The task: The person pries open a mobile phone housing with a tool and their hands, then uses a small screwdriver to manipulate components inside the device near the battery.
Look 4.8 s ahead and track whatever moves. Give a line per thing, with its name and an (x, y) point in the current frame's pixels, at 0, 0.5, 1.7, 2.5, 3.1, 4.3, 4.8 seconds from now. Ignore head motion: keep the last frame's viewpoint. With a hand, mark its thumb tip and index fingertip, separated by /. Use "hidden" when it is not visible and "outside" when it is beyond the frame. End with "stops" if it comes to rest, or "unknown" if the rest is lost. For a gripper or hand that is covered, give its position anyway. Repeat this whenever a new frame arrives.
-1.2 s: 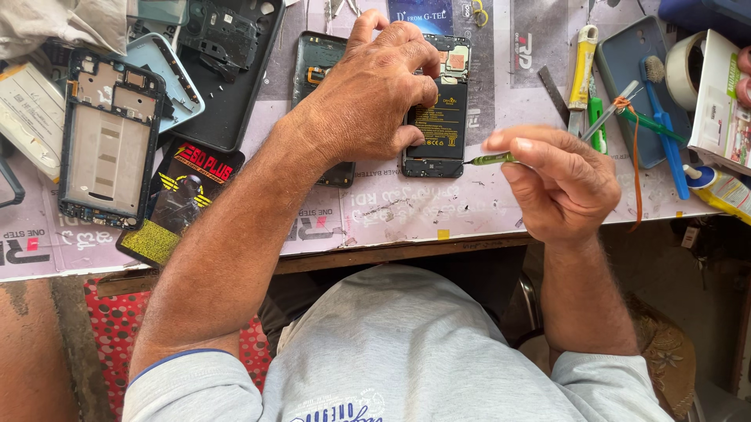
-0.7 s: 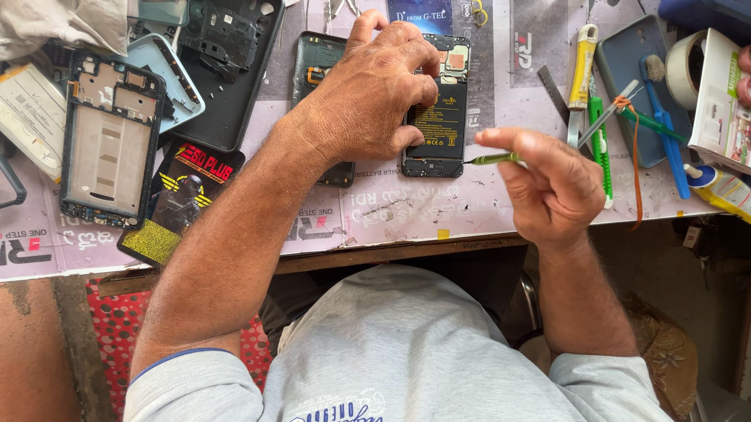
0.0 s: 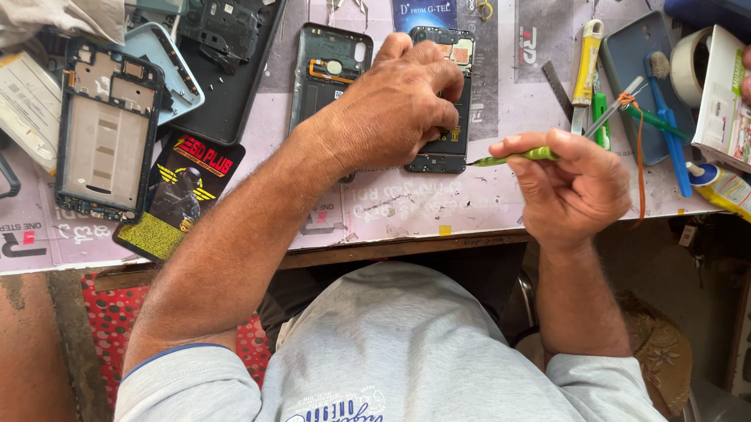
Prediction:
small green screwdriver: (516, 156) (491, 154) (465, 162) (449, 162) (440, 160) (447, 159) (452, 159)
left hand: (443, 136)/(453, 131) (422, 142)/(438, 129) (424, 145)/(435, 121) (403, 183)/(399, 142) (410, 185)/(404, 162) (411, 182)/(404, 156) (410, 181)/(403, 156)
right hand: (518, 159)/(554, 129) (492, 159)/(523, 127) (467, 167)/(480, 152) (453, 173)/(459, 159) (444, 166)/(446, 147) (448, 163)/(459, 142) (450, 164)/(458, 137)

